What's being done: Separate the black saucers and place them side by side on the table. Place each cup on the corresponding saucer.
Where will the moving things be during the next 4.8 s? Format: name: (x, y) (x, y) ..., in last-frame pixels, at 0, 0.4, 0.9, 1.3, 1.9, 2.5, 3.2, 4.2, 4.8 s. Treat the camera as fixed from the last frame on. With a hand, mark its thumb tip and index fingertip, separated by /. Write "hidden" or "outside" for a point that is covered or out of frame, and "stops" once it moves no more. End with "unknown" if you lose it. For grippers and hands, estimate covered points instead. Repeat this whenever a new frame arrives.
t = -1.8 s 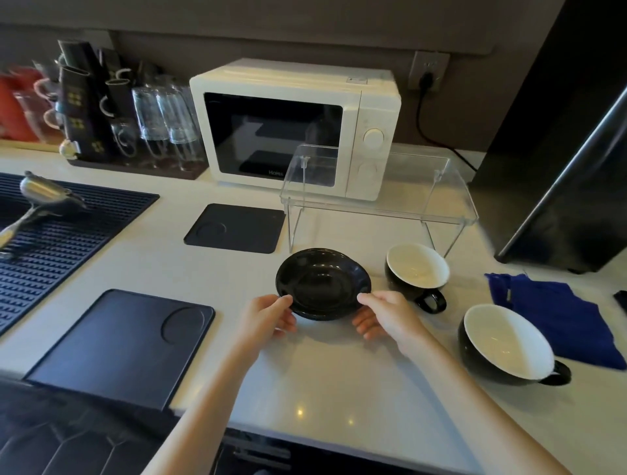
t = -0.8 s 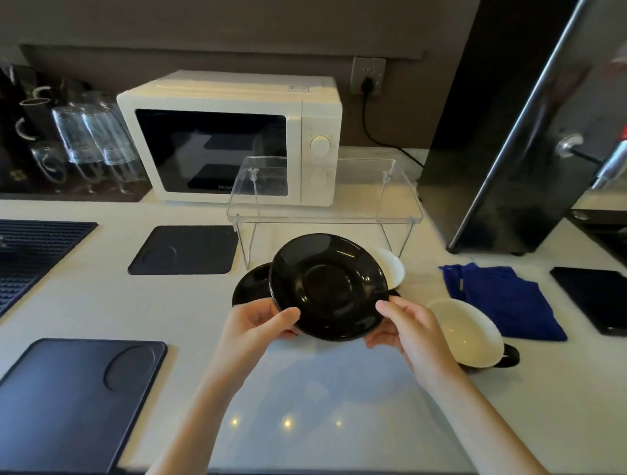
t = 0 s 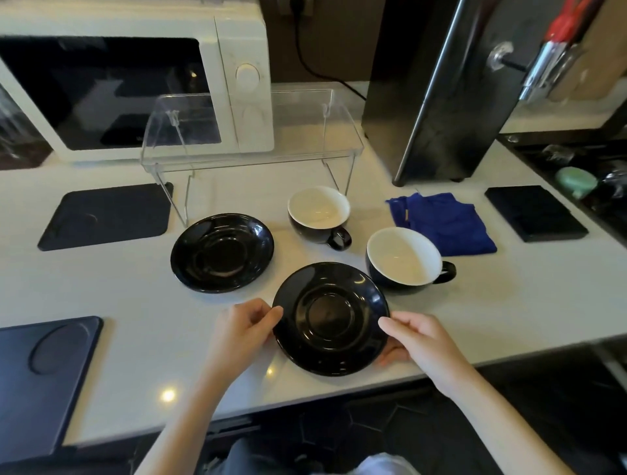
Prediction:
large black saucer: (331, 318) (329, 314) (330, 322) (330, 322) (330, 322) (330, 322) (330, 322) (330, 322) (328, 333)
small black cup with white interior: (318, 214) (318, 214) (318, 214) (318, 214) (310, 211) (249, 212) (216, 231) (218, 239) (218, 239)
large black cup with white interior: (404, 261) (404, 261) (404, 261) (403, 260) (405, 256) (333, 274) (332, 293) stops
left hand: (278, 307)/(276, 328) (279, 301)/(275, 324) (289, 260)/(295, 246) (351, 237)/(344, 241) (320, 220)/(325, 228) (232, 233)/(238, 252) (196, 252)/(207, 271) (185, 293)/(184, 287) (289, 331)/(293, 323)
right hand: (378, 321)/(369, 337) (381, 311)/(380, 326) (452, 261)/(447, 258) (445, 262)/(435, 275) (447, 266)/(440, 279) (382, 274)/(381, 294) (378, 292)/(383, 318) (392, 323)/(380, 308) (367, 330)/(367, 309)

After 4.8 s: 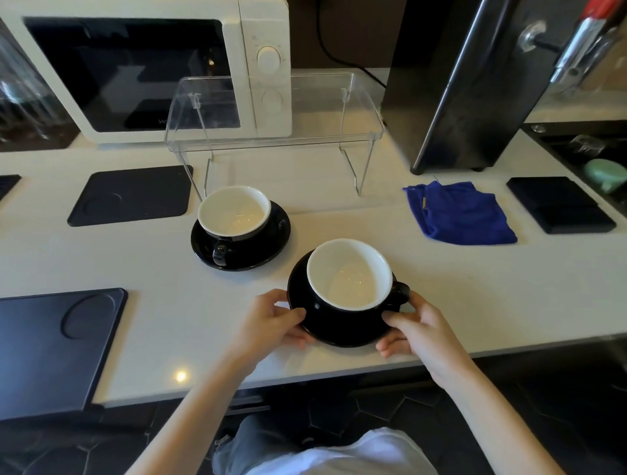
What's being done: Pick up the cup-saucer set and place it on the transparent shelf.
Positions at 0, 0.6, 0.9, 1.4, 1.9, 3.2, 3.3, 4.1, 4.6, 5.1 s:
large black saucer: (343, 313) (335, 196) (325, 120) (321, 88) (316, 99) stops
small black saucer: (241, 240) (241, 240) (241, 240) (241, 240) (241, 240) (245, 240) (244, 241) (218, 162) (222, 104) (225, 115)
small black cup with white interior: (235, 218) (235, 218) (235, 218) (235, 218) (235, 218) (240, 219) (240, 218) (212, 120) (218, 72) (219, 87)
large black cup with white interior: (350, 277) (341, 153) (327, 80) (323, 60) (317, 72) stops
left hand: (304, 311)/(308, 303) (286, 198)/(292, 199) (280, 126)/(288, 131) (289, 97)/(287, 106) (289, 104)/(286, 110) (191, 245)/(194, 252) (200, 247)/(204, 251) (159, 171)/(165, 166) (178, 118)/(184, 116) (184, 125)/(188, 127)
right hand: (381, 313)/(381, 293) (384, 197)/(380, 190) (374, 118)/(364, 118) (356, 87)/(355, 86) (354, 98)/(352, 106) (285, 238)/(284, 239) (283, 239)/(281, 239) (274, 158)/(270, 159) (270, 103)/(264, 111) (266, 113)/(265, 120)

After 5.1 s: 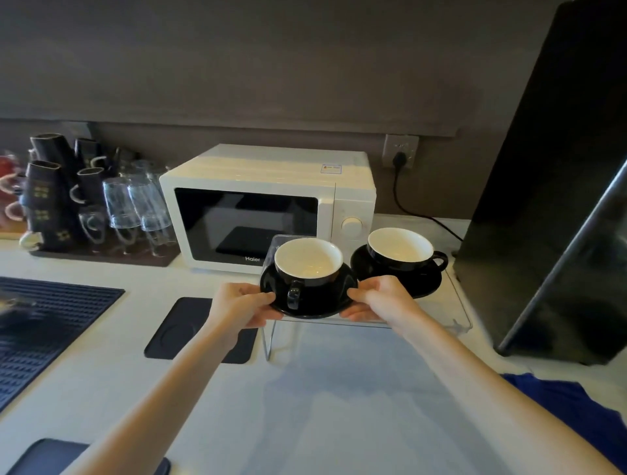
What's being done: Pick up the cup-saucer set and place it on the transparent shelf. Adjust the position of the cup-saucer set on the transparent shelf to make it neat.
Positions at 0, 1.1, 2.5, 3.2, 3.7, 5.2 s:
left hand: (271, 294)/(273, 294) (259, 336)/(278, 337) (254, 344)/(272, 355) (262, 345)/(279, 360) stops
right hand: (347, 292)/(344, 296) (407, 298)/(420, 285) (394, 298)/(415, 292) (409, 296)/(426, 279) (308, 309)/(333, 277) (317, 320)/(313, 311)

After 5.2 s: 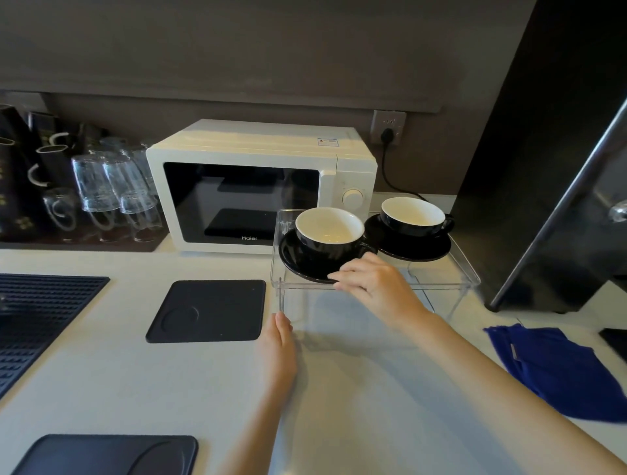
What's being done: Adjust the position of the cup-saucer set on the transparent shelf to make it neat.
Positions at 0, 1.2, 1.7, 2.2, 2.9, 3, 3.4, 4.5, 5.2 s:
small black saucer: (323, 258) (321, 254) (322, 251) (319, 240) stops
small black cup with white interior: (329, 234) (326, 231) (325, 229) (323, 218) stops
right hand: (337, 285)/(331, 278) (332, 278)/(334, 268) (331, 273)/(353, 258) (328, 256)/(351, 248) (352, 255)/(357, 234) (376, 257)/(373, 250) (422, 256)/(445, 240) (425, 257)/(425, 251) (366, 264)/(371, 240)

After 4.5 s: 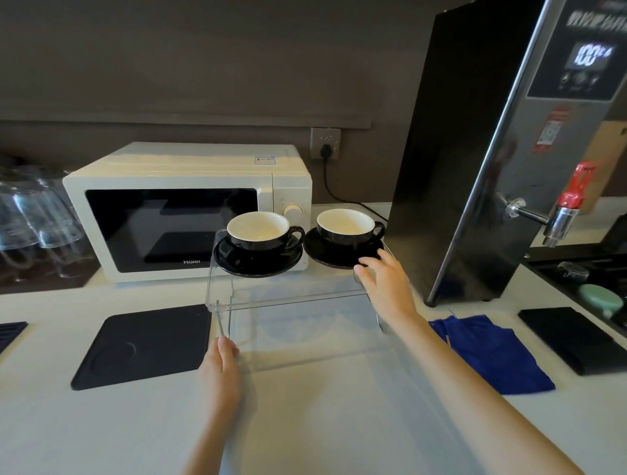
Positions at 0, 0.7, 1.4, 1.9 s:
right hand: (359, 264)/(360, 258) (303, 277)/(306, 253) (268, 273)/(276, 262) (291, 244)/(300, 224)

